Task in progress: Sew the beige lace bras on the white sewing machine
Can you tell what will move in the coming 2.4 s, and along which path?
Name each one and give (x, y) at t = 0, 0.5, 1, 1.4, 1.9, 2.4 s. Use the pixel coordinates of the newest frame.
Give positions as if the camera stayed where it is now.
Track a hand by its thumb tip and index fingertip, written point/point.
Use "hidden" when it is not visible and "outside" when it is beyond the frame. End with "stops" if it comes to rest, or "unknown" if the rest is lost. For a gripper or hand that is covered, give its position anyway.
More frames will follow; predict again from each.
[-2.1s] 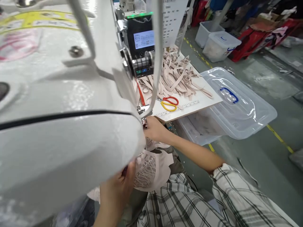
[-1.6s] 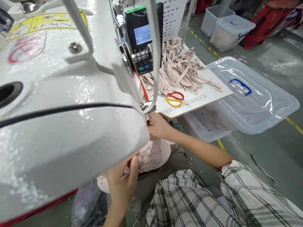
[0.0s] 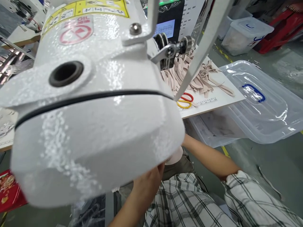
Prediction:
beige lace bra half: (174, 157) (175, 154) (163, 157) (160, 152) (157, 147) (184, 166)
left hand: (160, 154)/(154, 138) (160, 155)/(155, 139) (144, 150)/(139, 141) (153, 146)/(140, 142) (155, 147)/(138, 143) (156, 171)/(150, 161)

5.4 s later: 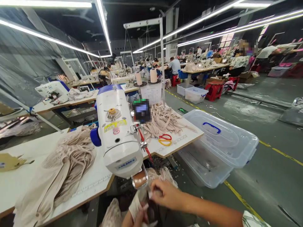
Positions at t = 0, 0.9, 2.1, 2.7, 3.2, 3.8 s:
beige lace bra half: (141, 203) (138, 200) (143, 194) (146, 195) (145, 192) (134, 189)
right hand: (153, 196)/(151, 193) (149, 199)/(149, 201) (154, 194)/(156, 193) (154, 198)/(155, 199) (152, 194)/(155, 197) (145, 178)/(147, 180)

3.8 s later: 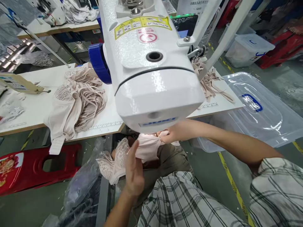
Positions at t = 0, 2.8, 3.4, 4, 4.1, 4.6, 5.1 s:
beige lace bra half: (149, 147) (150, 148) (151, 142) (152, 143) (161, 149) (182, 171) (161, 150)
left hand: (142, 177)/(136, 141) (159, 144)/(157, 129) (161, 145)/(158, 130) (168, 153)/(158, 138) (174, 160)/(167, 146) (168, 162)/(169, 162) (159, 150)/(157, 158)
right hand: (164, 141)/(166, 143) (153, 117)/(151, 115) (158, 116)/(157, 107) (166, 139)/(168, 136) (169, 144)/(167, 142) (170, 168)/(177, 173) (164, 150)/(162, 145)

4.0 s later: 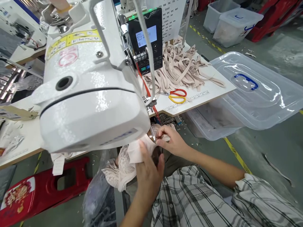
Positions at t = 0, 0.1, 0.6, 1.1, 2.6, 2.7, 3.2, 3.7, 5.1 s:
beige lace bra half: (142, 148) (152, 152) (176, 171) (154, 152) (151, 154) (149, 156) (144, 158) (140, 156) (163, 145)
red and yellow handled scissors: (176, 96) (176, 96) (176, 96) (176, 96) (181, 156) (177, 157) (179, 158) (167, 159) hidden
left hand: (162, 154)/(145, 143) (169, 160)/(155, 150) (161, 165)/(163, 163) (151, 154)/(152, 162) (147, 151)/(150, 156) (148, 152)/(151, 158) (143, 156)/(147, 162) (141, 155)/(145, 160) (156, 161)/(159, 155)
right hand: (154, 142)/(158, 138) (157, 146)/(158, 144) (163, 170)/(172, 173) (157, 152)/(155, 147) (182, 163)/(176, 155) (176, 163)/(171, 155) (176, 164)/(171, 157) (164, 167)/(159, 157) (164, 134)/(170, 138)

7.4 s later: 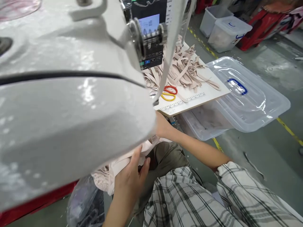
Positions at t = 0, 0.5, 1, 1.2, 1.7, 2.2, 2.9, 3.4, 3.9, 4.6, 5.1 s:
beige lace bra half: (135, 155) (130, 153) (127, 152) (127, 152) (138, 155) (164, 151) (153, 156) (188, 155) (162, 132) stops
beige lace bra half: (103, 179) (103, 179) (103, 179) (103, 179) (103, 179) (103, 179) (103, 179) (103, 179) (101, 181) (180, 185) (190, 162)
left hand: (143, 158)/(137, 142) (142, 161)/(137, 144) (146, 159)/(141, 142) (147, 159)/(136, 140) (166, 171)/(151, 154) (162, 175)/(166, 157) (153, 168)/(155, 171) (143, 157)/(144, 150) (108, 169)/(105, 167) (159, 156)/(159, 160) (171, 153)/(168, 162)
right hand: (138, 122)/(137, 123) (150, 122)/(148, 121) (156, 130)/(154, 131) (155, 137)/(154, 135) (158, 149)/(158, 146) (169, 161)/(171, 165) (164, 164)/(160, 164) (215, 149)/(200, 146) (170, 136)/(171, 129) (172, 195)/(174, 192) (185, 66)/(189, 69)

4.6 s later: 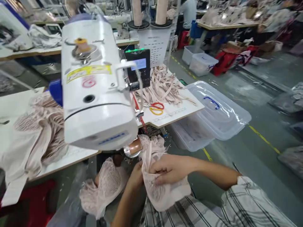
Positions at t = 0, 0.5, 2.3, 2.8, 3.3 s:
beige lace bra half: (161, 178) (183, 160) (113, 156) (117, 153) (130, 141)
left hand: (148, 161)/(148, 167) (157, 159)/(157, 169) (132, 154)/(136, 148) stops
right hand: (156, 189)/(158, 188) (167, 89)/(169, 92) unknown

